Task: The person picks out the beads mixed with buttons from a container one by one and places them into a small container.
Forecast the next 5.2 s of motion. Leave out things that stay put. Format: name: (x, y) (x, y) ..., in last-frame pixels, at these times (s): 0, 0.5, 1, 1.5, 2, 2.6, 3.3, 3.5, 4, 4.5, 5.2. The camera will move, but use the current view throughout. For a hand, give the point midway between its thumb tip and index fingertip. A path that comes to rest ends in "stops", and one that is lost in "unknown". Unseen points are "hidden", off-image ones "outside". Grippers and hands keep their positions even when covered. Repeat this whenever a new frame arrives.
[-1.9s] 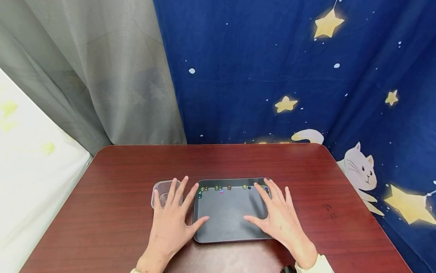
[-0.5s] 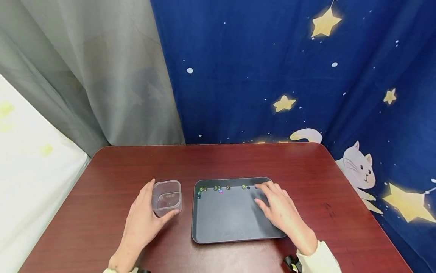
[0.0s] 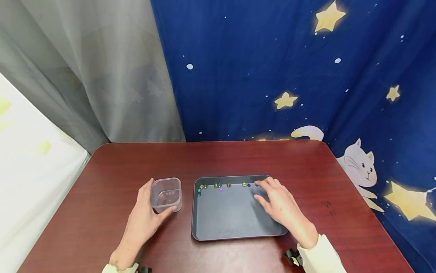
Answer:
right hand: (251, 192) (249, 190) (248, 190) (247, 188) (246, 188) (244, 186) (241, 190) (239, 190) (240, 190) (240, 191) (240, 195)

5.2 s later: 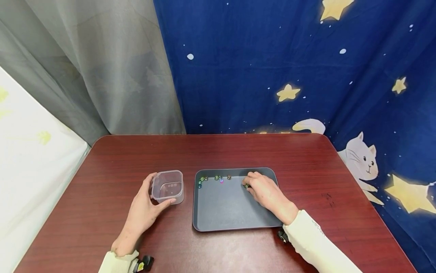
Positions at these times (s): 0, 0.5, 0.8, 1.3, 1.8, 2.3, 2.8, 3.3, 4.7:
yellow-green glass bead: (246, 186) (245, 185) (242, 184) (238, 180) (235, 178) (229, 177) (225, 177) (221, 177) (207, 180)
right hand: (241, 188) (239, 188) (236, 187) (234, 183) (230, 181) (224, 181) (219, 181) (216, 181) (202, 182)

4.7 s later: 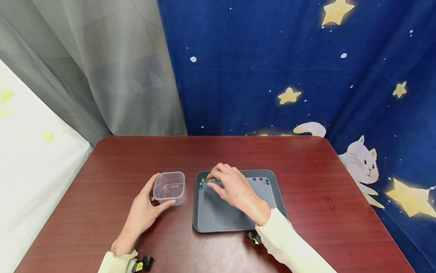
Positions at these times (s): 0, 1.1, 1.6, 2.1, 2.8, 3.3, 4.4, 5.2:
yellow-green glass bead: (208, 181) (200, 181) (197, 181) (193, 180) (186, 183) (182, 187) (179, 189) (175, 187)
right hand: (203, 183) (195, 183) (191, 182) (186, 182) (180, 186) (175, 189) (173, 191) (177, 186)

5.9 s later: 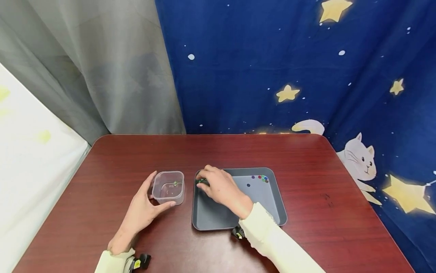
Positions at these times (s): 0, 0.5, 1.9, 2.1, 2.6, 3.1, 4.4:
right hand: (192, 184) (200, 183) (209, 182) (211, 184) (211, 190) (213, 188) (208, 184)

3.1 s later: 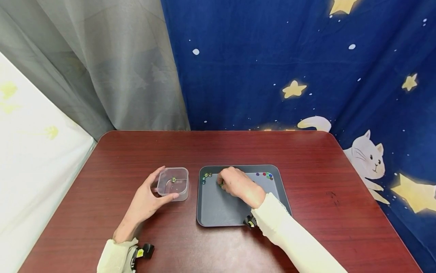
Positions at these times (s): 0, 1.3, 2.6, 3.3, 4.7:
yellow-green glass bead: (222, 182) (219, 177) (211, 172) (204, 171) (196, 173)
right hand: (217, 185) (213, 181) (206, 175) (199, 174) (189, 177)

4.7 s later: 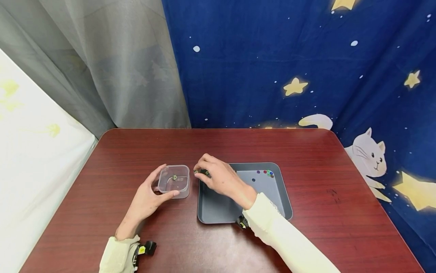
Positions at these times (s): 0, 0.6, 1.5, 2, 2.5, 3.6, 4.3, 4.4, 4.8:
yellow-green glass bead: (196, 171) (192, 172) (184, 176) (180, 179) (181, 180) (168, 187) stops
right hand: (190, 175) (186, 175) (178, 178) (174, 183) (175, 183) (177, 183) (187, 175) (188, 174) (192, 173)

